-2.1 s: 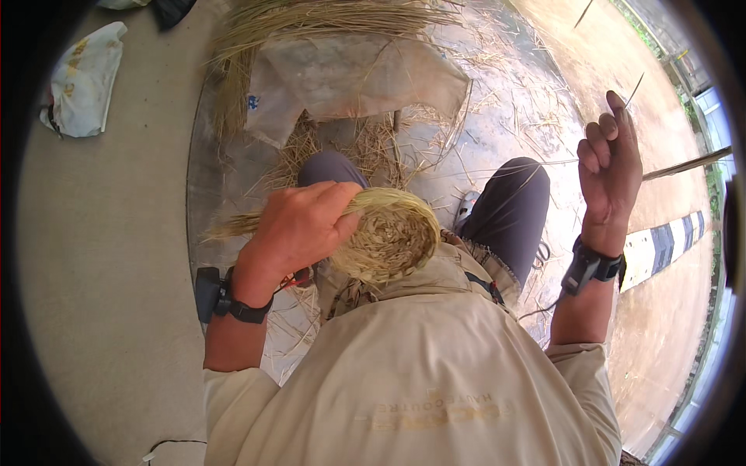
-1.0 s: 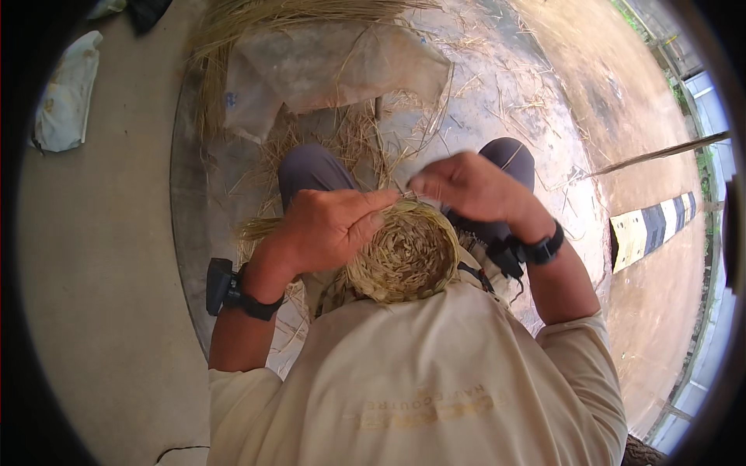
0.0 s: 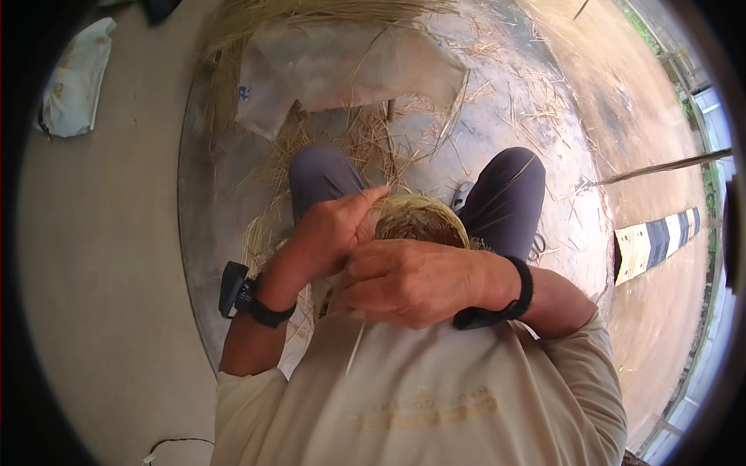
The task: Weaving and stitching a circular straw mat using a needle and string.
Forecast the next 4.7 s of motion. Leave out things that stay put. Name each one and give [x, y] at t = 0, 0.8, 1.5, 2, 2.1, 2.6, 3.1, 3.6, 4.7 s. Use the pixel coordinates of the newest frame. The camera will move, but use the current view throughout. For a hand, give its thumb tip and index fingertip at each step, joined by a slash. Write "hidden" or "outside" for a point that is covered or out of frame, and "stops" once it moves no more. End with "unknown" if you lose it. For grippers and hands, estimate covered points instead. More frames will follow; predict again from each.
round woven straw mat: [416, 231] [367, 193] [395, 206] [404, 198] [408, 199] [413, 207] [424, 234] [365, 230] [387, 255]
long metal needle with string: [357, 344] [546, 142] [381, 212] [374, 207] [372, 202] [362, 169] [395, 119] [583, 71] [483, 210]
left hand: [376, 217]/[382, 190] [328, 182]/[321, 168] [352, 197]/[345, 181] [362, 199]/[353, 183] [363, 201]/[355, 185] [372, 203]/[366, 179] [397, 222]/[402, 198] [327, 211]/[331, 187] [349, 231]/[345, 214]
right hand: [364, 313]/[351, 307] [550, 152]/[511, 142] [391, 229]/[388, 220] [380, 222]/[386, 223] [376, 212]/[380, 216] [391, 218]/[399, 223] [403, 115]/[405, 124] [574, 107]/[548, 95] [512, 219]/[504, 213]

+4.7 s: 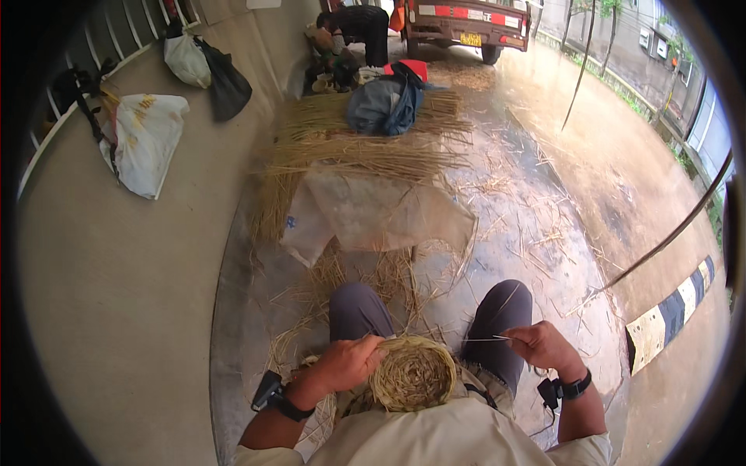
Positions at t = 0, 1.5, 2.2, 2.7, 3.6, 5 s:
round woven straw mat: [411, 374] [409, 338] [418, 333] [418, 330] [429, 357] [427, 367]
long metal needle with string: [490, 339] [411, 336] [410, 343] [410, 340] hidden [472, 281]
left hand: [384, 354]/[381, 342] [378, 322]/[374, 316] [389, 325]/[385, 314] [390, 324]/[387, 308] [409, 348]/[413, 332] [400, 348]/[403, 333]
right hand: [512, 344]/[506, 339] [422, 358]/[418, 349] [415, 357]/[417, 359] [415, 353]/[417, 356] [458, 261]/[438, 258] [484, 284]/[473, 280]

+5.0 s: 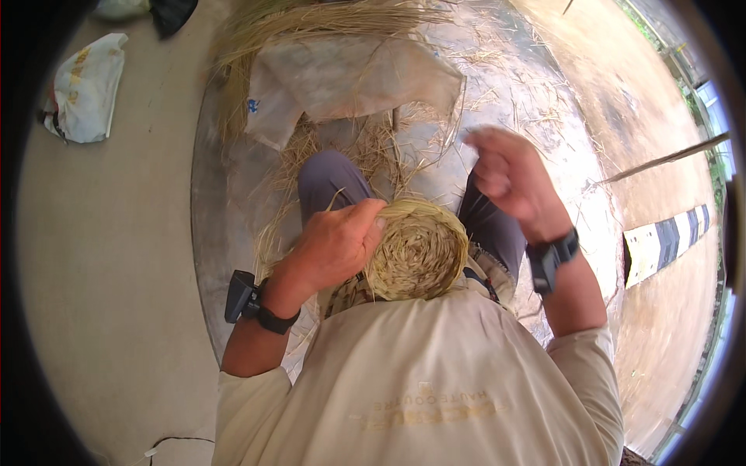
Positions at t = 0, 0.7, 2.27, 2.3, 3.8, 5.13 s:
round woven straw mat: [415, 248] [404, 242] [395, 217] [396, 223] [399, 251] [389, 224]
long metal needle with string: [464, 137] [386, 246] [366, 175] [374, 179] hidden [435, 210]
left hand: [379, 225]/[381, 205] [371, 216]/[361, 210] [372, 213]/[370, 189] [372, 215]/[371, 191] [356, 234]/[366, 206] [349, 204]/[345, 195]
right hand: [480, 141]/[465, 137] [421, 260]/[401, 242] [413, 196]/[417, 190] [417, 182]/[420, 174] [477, 217]/[471, 205] [443, 234]/[436, 221]

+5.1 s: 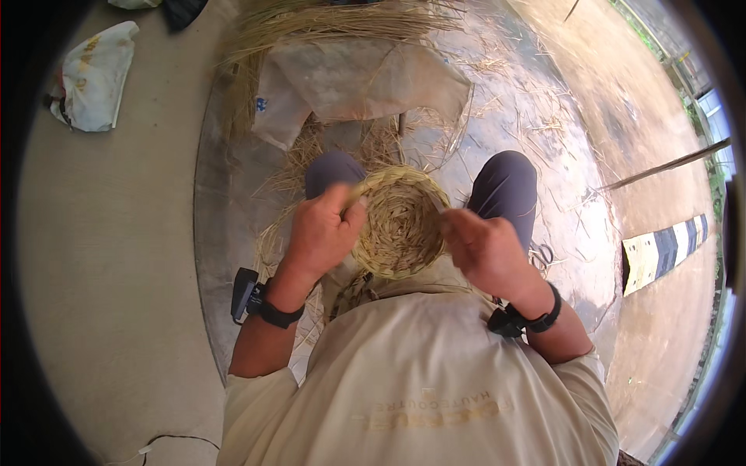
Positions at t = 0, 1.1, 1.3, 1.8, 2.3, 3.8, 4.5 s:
round woven straw mat: [397, 223] [409, 231] [400, 228] [404, 224] [402, 225] [417, 224] [407, 242]
long metal needle with string: [444, 210] [400, 226] [408, 228] [403, 229] [404, 229] [375, 178] [433, 141]
left hand: [359, 201]/[355, 193] [371, 211]/[367, 199] [364, 208]/[359, 196] [363, 203]/[357, 193] [364, 203]/[358, 194] [386, 212]/[382, 195] [371, 221]/[379, 203]
right hand: [451, 234]/[445, 221] [410, 217]/[392, 228] [429, 217]/[402, 217] [425, 259]/[413, 238] [425, 252]/[416, 241] [427, 239]/[426, 239] [446, 95]/[426, 99]

